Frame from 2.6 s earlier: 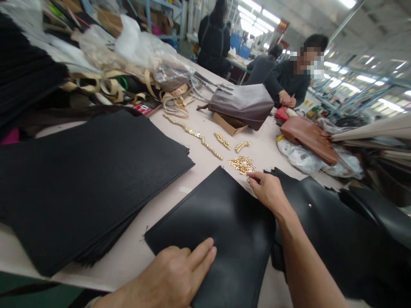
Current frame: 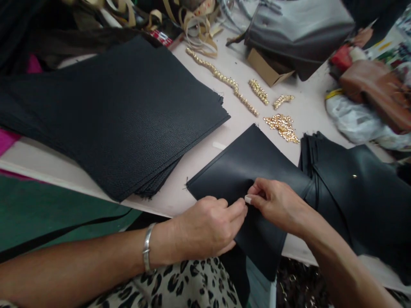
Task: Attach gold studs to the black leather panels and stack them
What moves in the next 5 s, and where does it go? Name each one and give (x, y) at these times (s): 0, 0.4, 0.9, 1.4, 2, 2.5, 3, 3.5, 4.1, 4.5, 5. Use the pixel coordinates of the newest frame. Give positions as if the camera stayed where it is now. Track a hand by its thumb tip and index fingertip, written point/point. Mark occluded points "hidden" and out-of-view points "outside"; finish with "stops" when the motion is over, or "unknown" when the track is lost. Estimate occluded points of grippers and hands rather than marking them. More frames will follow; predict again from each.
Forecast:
black leather panel: (250, 195) (244, 194) (250, 196) outside (380, 200) (338, 178) stops
handful of gold studs: hidden hidden hidden hidden hidden hidden (172, 216) (156, 227) (134, 244) (148, 232) (176, 224)
gold stud cap: (252, 194) (248, 198) (264, 213) (363, 184) (334, 168) hidden hidden hidden hidden hidden hidden
left hand: (236, 238)/(246, 211) (235, 227)/(243, 219) (223, 223)/(243, 226) (243, 222)/(250, 217) (241, 222)/(248, 219) (232, 220)/(229, 226) (178, 230)/(200, 172) (140, 238)/(155, 144) (119, 200)/(170, 175) (143, 209)/(176, 186) (183, 229)/(190, 207)
right hand: (251, 197)/(251, 200) (258, 177)/(259, 175) (282, 166)/(282, 162) outside (393, 219)/(382, 221) unknown

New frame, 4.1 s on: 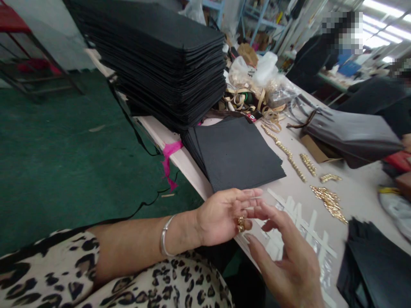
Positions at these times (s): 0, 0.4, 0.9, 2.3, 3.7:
handful of gold studs: (241, 224) (252, 221) (260, 227) hidden (208, 211)
left hand: (251, 198)/(265, 197) (260, 207)/(271, 204) (270, 230)/(268, 221) (268, 247)/(270, 252) (220, 225)/(237, 211)
right hand: (253, 233)/(257, 208) (257, 231)/(254, 223) (264, 240)/(263, 238) (275, 251)/(264, 239) unknown

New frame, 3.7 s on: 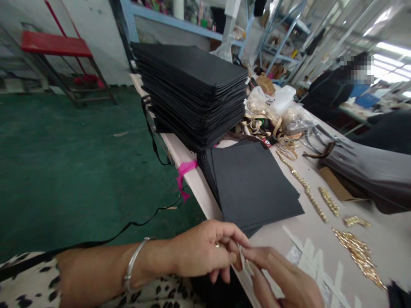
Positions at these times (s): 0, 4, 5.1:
black leather panel: (256, 184) (299, 280) (309, 286)
left hand: (232, 268)/(251, 253) outside/(299, 307) outside

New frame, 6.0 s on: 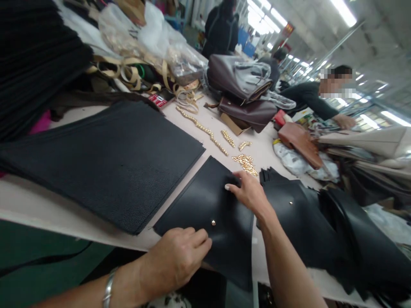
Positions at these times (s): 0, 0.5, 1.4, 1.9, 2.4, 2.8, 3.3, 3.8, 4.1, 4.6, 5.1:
black leather panel: (212, 216) (222, 219) (300, 215) (292, 215) (291, 213) (296, 221) stops
black leather panel: (119, 158) (119, 158) (119, 158) (119, 158) (119, 158) (119, 158) (119, 158) (119, 158) (119, 158) (119, 158) (120, 175)
stack of studded black leather panels: (290, 216) (290, 216) (287, 218) (283, 216) (284, 215) (292, 224) stops
handful of gold studs: hidden hidden hidden hidden hidden (253, 234) (226, 238) (188, 242) (162, 246) hidden hidden
gold stud cap: (213, 222) (221, 226) (305, 199) (300, 194) (300, 193) (297, 197) stops
gold stud post: hidden hidden hidden hidden hidden hidden hidden hidden (196, 221) (147, 159) (139, 163)
left hand: (198, 254)/(210, 249) (195, 258)/(215, 255) (283, 229)/(274, 208) (281, 209)/(275, 193) (283, 210)/(275, 195) (277, 213)/(267, 200) (234, 223)/(232, 197) (209, 232)/(204, 237) (170, 225)/(177, 237) (51, 224)/(65, 215) (70, 186)/(75, 198)
right hand: (225, 190)/(230, 179) (257, 194)/(255, 190) (316, 211)/(322, 207) (308, 207)/(313, 208) (307, 208)/(308, 208) (274, 241)/(267, 226) (218, 246)/(215, 234) (202, 244)/(205, 241) (197, 226)/(199, 220) (142, 156)/(152, 159) (135, 164)/(142, 158)

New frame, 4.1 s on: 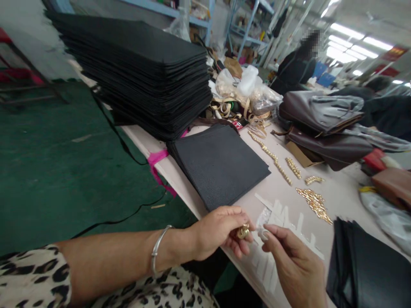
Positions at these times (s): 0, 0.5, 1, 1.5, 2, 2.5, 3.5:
black leather panel: (222, 164) (222, 164) (222, 170) (241, 221) (257, 233) (256, 233) (276, 232)
gold stud post: (262, 229) (233, 163) (225, 165) (254, 210) (251, 229) (249, 227) hidden
left hand: (255, 217)/(252, 232) (188, 184)/(188, 183) (206, 167)/(201, 174) (235, 212)/(219, 215) (242, 217)/(224, 233) (241, 220)/(225, 232) (251, 255)/(276, 244)
right hand: (265, 233)/(263, 230) (233, 161)/(233, 164) (224, 165)/(225, 162) (255, 210)/(251, 203) (251, 230)/(249, 227) (250, 230)/(249, 230) (325, 262)/(316, 249)

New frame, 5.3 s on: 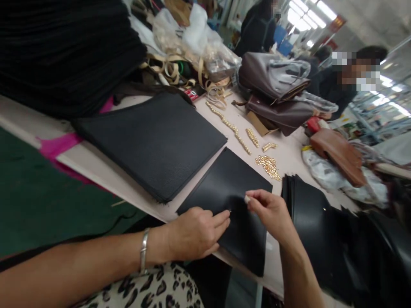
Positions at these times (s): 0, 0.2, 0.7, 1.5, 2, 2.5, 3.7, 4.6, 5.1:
black leather panel: (231, 205) (235, 206) (220, 207) (224, 205) (234, 201) (320, 227) stops
handful of gold studs: hidden hidden hidden hidden hidden (214, 230) (204, 226) (199, 230) (193, 219)
gold stud cap: (247, 197) (234, 213) (235, 211) (236, 207) (255, 225) hidden (337, 274) hidden hidden
left hand: (220, 244)/(230, 221) (220, 246)/(231, 223) (206, 230)/(230, 221) (210, 227)/(229, 225) (218, 243)/(239, 227) (217, 242)/(234, 204) (208, 233)/(225, 199) (197, 230)/(214, 219) (196, 224)/(207, 218)
right hand: (249, 196)/(245, 194) (238, 215)/(235, 215) (236, 213)/(230, 210) (237, 208)/(239, 202) (284, 211)/(283, 200) unknown

